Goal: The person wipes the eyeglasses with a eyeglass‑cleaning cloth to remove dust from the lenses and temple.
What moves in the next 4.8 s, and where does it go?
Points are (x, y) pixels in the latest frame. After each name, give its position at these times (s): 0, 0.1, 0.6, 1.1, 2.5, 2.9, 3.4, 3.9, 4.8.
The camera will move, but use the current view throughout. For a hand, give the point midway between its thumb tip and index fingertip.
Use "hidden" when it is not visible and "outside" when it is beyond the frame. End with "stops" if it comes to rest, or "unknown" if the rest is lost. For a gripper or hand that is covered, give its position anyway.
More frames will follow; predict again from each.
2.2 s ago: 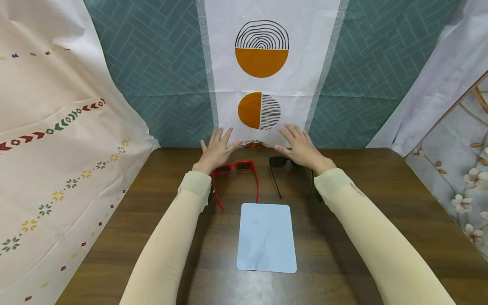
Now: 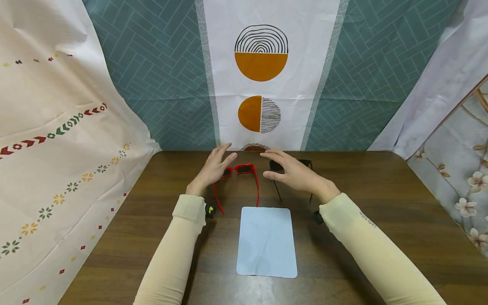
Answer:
left hand: (231, 149) (231, 150) (227, 152) (227, 156) (222, 164) (220, 166) (220, 168) (216, 169) (212, 171)
right hand: (260, 164) (258, 165) (255, 176) (253, 191) (256, 223) (259, 231) (263, 235) stops

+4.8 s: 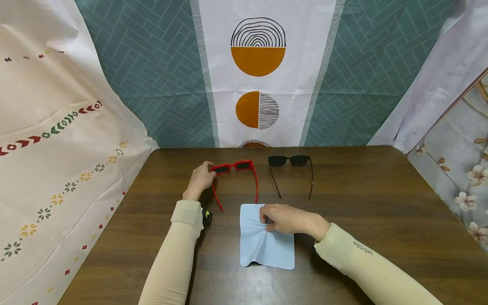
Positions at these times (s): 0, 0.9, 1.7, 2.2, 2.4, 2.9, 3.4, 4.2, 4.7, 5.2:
left hand: (210, 168) (210, 170) (210, 166) (211, 162) (210, 161) (212, 163) (210, 162) (210, 149) (214, 148) (216, 148)
right hand: (265, 229) (265, 229) (264, 223) (265, 218) (265, 218) (266, 218) (266, 219) (266, 219) (266, 216) (266, 211)

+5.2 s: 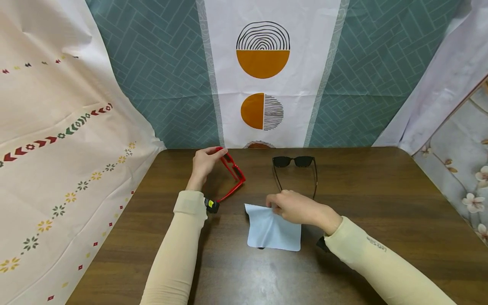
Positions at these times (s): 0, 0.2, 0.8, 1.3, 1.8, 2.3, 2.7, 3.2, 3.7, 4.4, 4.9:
red sunglasses: (232, 166) (231, 166) (236, 165) (239, 164) (241, 162) (242, 160) (242, 159) (247, 161) (252, 164) (266, 173) (273, 177)
light blue cleaning cloth: (272, 227) (272, 225) (272, 220) (275, 214) (274, 209) (277, 192) (277, 187) (277, 178) (281, 169) (290, 158) (289, 158)
left hand: (222, 149) (224, 149) (229, 147) (231, 145) (231, 142) (231, 140) (231, 140) (235, 141) (242, 143) (257, 152) (266, 154)
right hand: (270, 211) (269, 209) (270, 204) (273, 200) (270, 197) (277, 183) (279, 178) (279, 172) (286, 161) (294, 149) (291, 150)

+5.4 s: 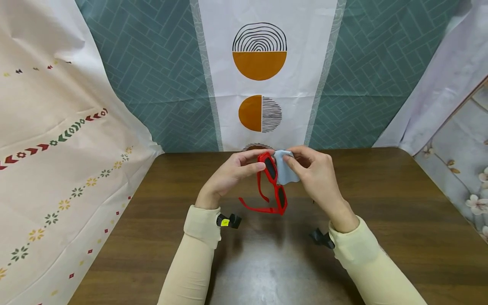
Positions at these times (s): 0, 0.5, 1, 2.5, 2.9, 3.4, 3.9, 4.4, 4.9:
red sunglasses: (274, 184) (273, 182) (272, 180) (273, 182) (269, 177) (271, 178) (273, 178) (272, 175) (267, 170)
light blue cleaning cloth: (285, 167) (279, 165) (275, 162) (274, 165) (267, 156) (270, 156) (272, 154) (270, 155) (269, 160)
left hand: (266, 159) (265, 158) (263, 156) (266, 156) (260, 151) (264, 153) (266, 153) (263, 150) (257, 145)
right hand: (281, 157) (272, 161) (271, 164) (275, 160) (265, 162) (269, 161) (268, 160) (268, 163) (268, 168)

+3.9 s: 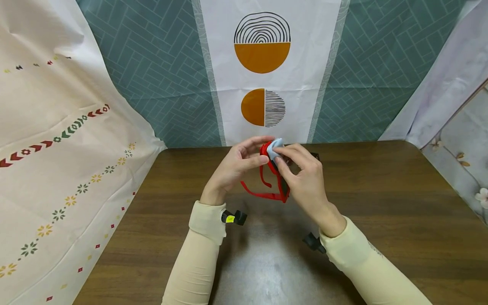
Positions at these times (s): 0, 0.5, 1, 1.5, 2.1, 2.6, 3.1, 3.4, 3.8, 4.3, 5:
red sunglasses: (276, 174) (275, 171) (270, 165) (271, 167) (276, 176) (276, 174) (270, 169) (270, 169) (275, 173) (277, 176) (271, 168)
light blue cleaning cloth: (275, 150) (274, 151) (273, 155) (285, 153) (284, 148) (277, 150) (276, 157) (284, 161) (284, 158) (278, 158) (276, 159)
left hand: (269, 148) (266, 146) (260, 141) (262, 142) (271, 150) (270, 148) (263, 143) (261, 141) (269, 147) (272, 149) (261, 141)
right hand: (272, 156) (271, 159) (271, 164) (290, 147) (285, 148) (274, 156) (273, 163) (280, 157) (283, 150) (275, 156) (275, 164)

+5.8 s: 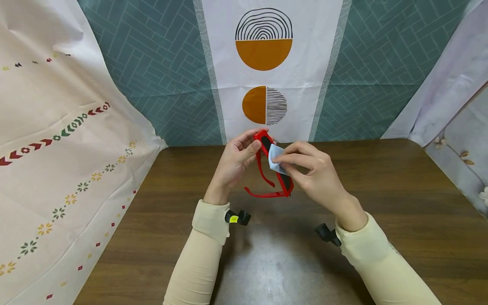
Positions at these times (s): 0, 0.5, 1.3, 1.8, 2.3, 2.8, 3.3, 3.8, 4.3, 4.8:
red sunglasses: (274, 165) (278, 170) (278, 179) (271, 170) (266, 164) (264, 161) (260, 158) stops
light blue cleaning cloth: (277, 158) (276, 157) (281, 149) (278, 155) (273, 162) (272, 165) (279, 169) (274, 171) (274, 176) (273, 171)
left hand: (262, 136) (269, 143) (274, 152) (263, 141) (256, 134) (255, 134) (248, 130) (248, 131) (242, 127) (245, 128)
right hand: (277, 164) (275, 161) (280, 152) (277, 156) (272, 165) (270, 168) (276, 168) (269, 169) (269, 178) (270, 169)

